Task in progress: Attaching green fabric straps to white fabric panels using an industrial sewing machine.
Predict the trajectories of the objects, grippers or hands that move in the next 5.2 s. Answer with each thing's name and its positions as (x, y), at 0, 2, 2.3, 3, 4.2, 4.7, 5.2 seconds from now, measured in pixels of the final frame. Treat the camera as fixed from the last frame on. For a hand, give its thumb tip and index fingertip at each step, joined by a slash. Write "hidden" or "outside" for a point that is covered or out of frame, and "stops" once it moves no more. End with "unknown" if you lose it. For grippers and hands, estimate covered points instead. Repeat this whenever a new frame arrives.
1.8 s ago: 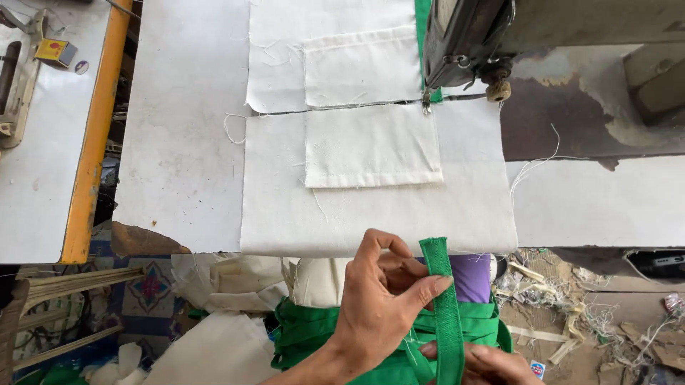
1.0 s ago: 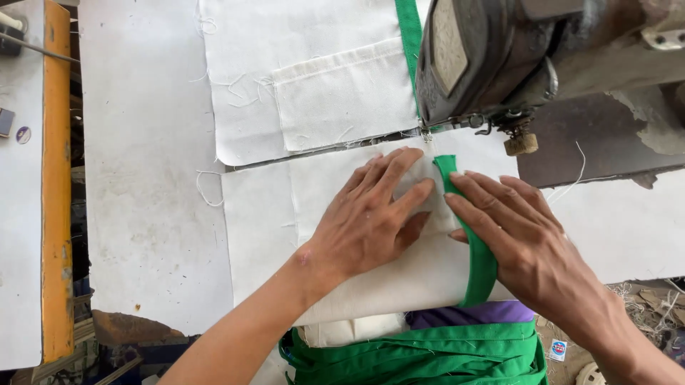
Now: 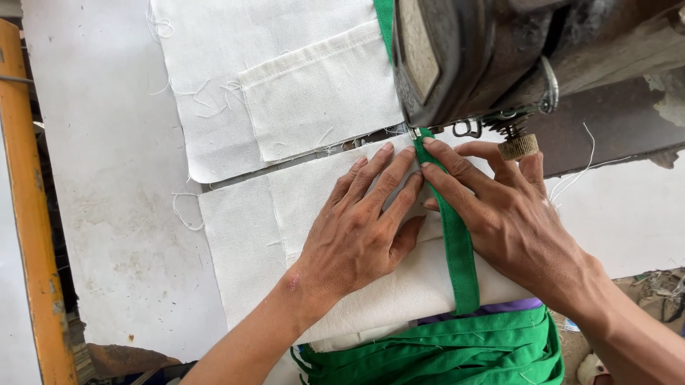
white fabric panel with pocket: (353, 241) (366, 235) (367, 235) (366, 237) (355, 220) stops
green fabric strap: (457, 241) (450, 229) (450, 229) (488, 244) (480, 241) (448, 226) (487, 238)
left hand: (415, 216)/(421, 170) (410, 202)/(417, 162) (410, 212)/(418, 171) (416, 242)/(430, 233) (396, 192)/(416, 182) (396, 184)/(409, 176) (425, 261)/(445, 245)

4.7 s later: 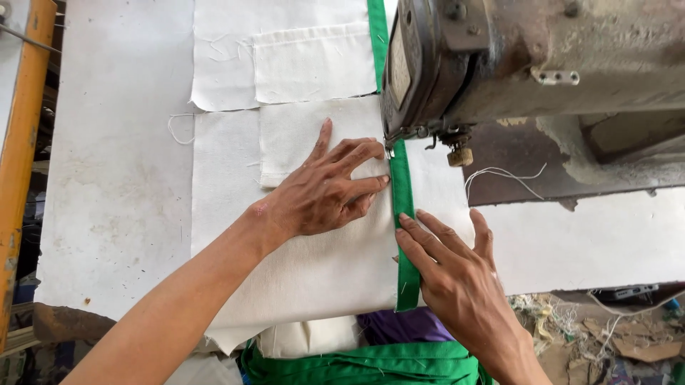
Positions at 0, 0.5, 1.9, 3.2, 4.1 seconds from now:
white fabric panel with pocket: (326, 219) (328, 217) (325, 175) (309, 131) (308, 125)
green fabric strap: (407, 235) (435, 242) (406, 210) (405, 211) (406, 196)
left hand: (369, 193)/(381, 188) (384, 260)/(402, 245) (384, 254)/(394, 237) (382, 224)/(391, 207) (306, 88)/(314, 65)
right hand: (443, 266)/(400, 237) (451, 253)/(428, 230) (424, 277)/(406, 247) (423, 219)/(402, 196) (421, 288)/(434, 243)

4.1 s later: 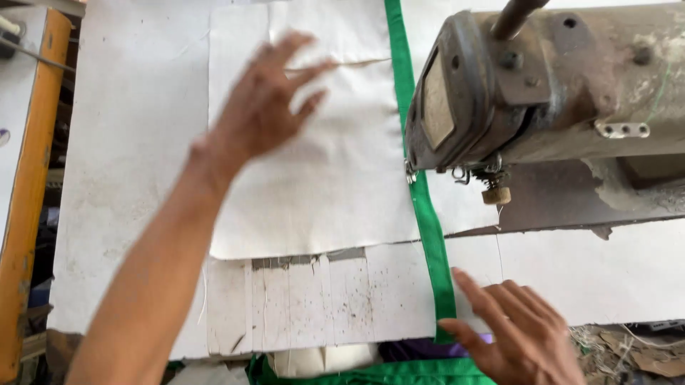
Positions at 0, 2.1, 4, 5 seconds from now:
white fabric panel with pocket: (326, 144) (375, 255) (493, 240) (486, 252)
white fabric panel with pocket: (307, 87) (307, 87) outside outside
green fabric strap: (428, 219) (395, 180) (476, 251) (441, 264)
green fabric strap: (411, 67) (411, 67) outside (182, 294)
left hand: (324, 107)/(333, 83) (383, 217)/(400, 192) outside (427, 283)/(426, 236)
right hand: (445, 317)/(460, 271) outside (517, 173)/(503, 170) (461, 328)/(442, 276)

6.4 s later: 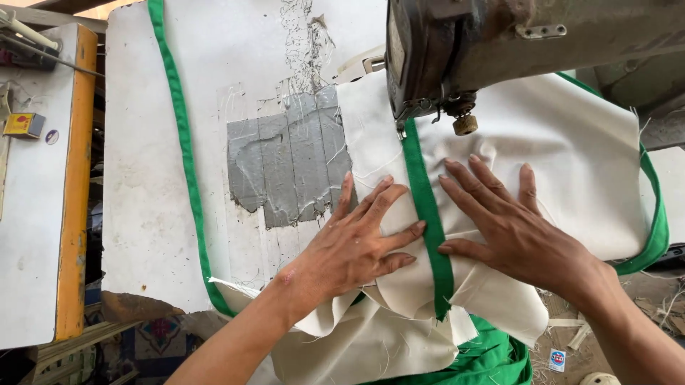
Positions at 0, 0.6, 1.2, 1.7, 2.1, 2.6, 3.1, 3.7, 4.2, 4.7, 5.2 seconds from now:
white fabric panel with pocket: (492, 182) (490, 156) (485, 157) (483, 152) (499, 151) (495, 153) (496, 158) (489, 143) (517, 115) outside (507, 102)
white fabric panel with pocket: (364, 342) (364, 342) (364, 342) (364, 342) (364, 342) (364, 342) (364, 342) (364, 342) (364, 342) (364, 342) (379, 246)
green fabric strap: (426, 214) (424, 196) (418, 184) (418, 182) (419, 177) (421, 177) (420, 182) (415, 176) (411, 154) (386, 21) (386, 21)
green fabric strap: (196, 209) (196, 209) (196, 209) (196, 209) (196, 209) (196, 209) (196, 209) (196, 209) (196, 209) (196, 209) (307, 259)
left hand: (411, 256)/(423, 226) (406, 252)/(422, 229) (358, 208)/(414, 203) (357, 220)/(412, 216) (356, 216)/(410, 215) (359, 215)/(420, 214) (365, 220)/(413, 221) (361, 210)/(411, 210) (353, 174)/(399, 169) (333, 142)/(388, 129) (295, 365)/(294, 370)
right hand: (444, 249)/(439, 175) (449, 267)/(433, 185) (530, 157)/(547, 152) (473, 226)/(459, 174) (606, 200)/(609, 145) (539, 220)/(502, 192) (507, 241)/(432, 225) (506, 227)/(427, 214) (488, 169)/(421, 167) (497, 135)/(491, 150) (475, 315)/(476, 279)

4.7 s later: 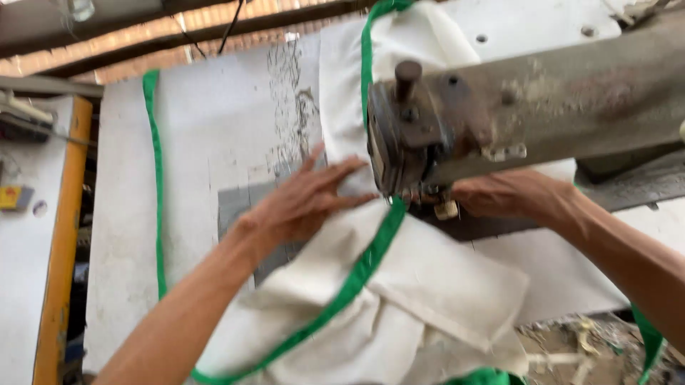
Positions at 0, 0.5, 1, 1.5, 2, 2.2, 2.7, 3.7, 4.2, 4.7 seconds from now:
white fabric panel with pocket: (412, 48) (487, 175) stops
white fabric panel with pocket: (385, 299) (365, 325) (531, 337) (496, 348) (481, 319) (484, 316) (484, 312) (483, 304) (492, 307) (499, 295)
green fabric strap: (348, 294) (310, 305) (434, 341) (418, 334) (420, 324) (422, 330) (420, 320) (421, 315) (423, 315) (429, 318)
left hand: (326, 201)/(379, 192) outside outside (399, 314)/(390, 274) (411, 289)/(405, 237) (413, 287)/(402, 233) (412, 288)/(400, 244) (413, 275)/(403, 225) (414, 275)/(399, 231) (414, 271)/(403, 226)
right hand: (482, 186)/(477, 199) (475, 371)/(473, 330) (638, 270)/(639, 272) (591, 264)/(620, 236) (437, 285)/(428, 232) (414, 269)/(402, 214) (408, 271)/(400, 223) (409, 256)/(399, 211) (409, 257)/(401, 201) (411, 249)/(400, 199)

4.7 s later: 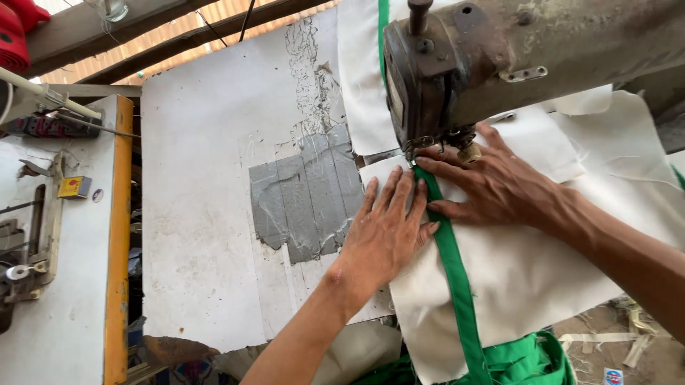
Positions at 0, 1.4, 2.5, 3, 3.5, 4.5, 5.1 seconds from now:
white fabric panel with pocket: (519, 225) (509, 186) (501, 172) (504, 163) (503, 156) (501, 159) (495, 148)
green fabric strap: (453, 267) (451, 247) (443, 240) (435, 233) (530, 208) (439, 238) (445, 223)
left hand: (436, 226)/(423, 183) (424, 264)/(447, 242) (406, 250)/(432, 228) (402, 228)/(418, 208) (429, 258)/(456, 221) (405, 230)/(428, 206) (403, 232)/(431, 207)
right hand: (432, 204)/(418, 155) (475, 257)/(444, 185) (463, 260)/(434, 208) (478, 279)/(477, 262) (657, 291)/(640, 324) (460, 243)/(435, 213) (466, 231)/(438, 195)

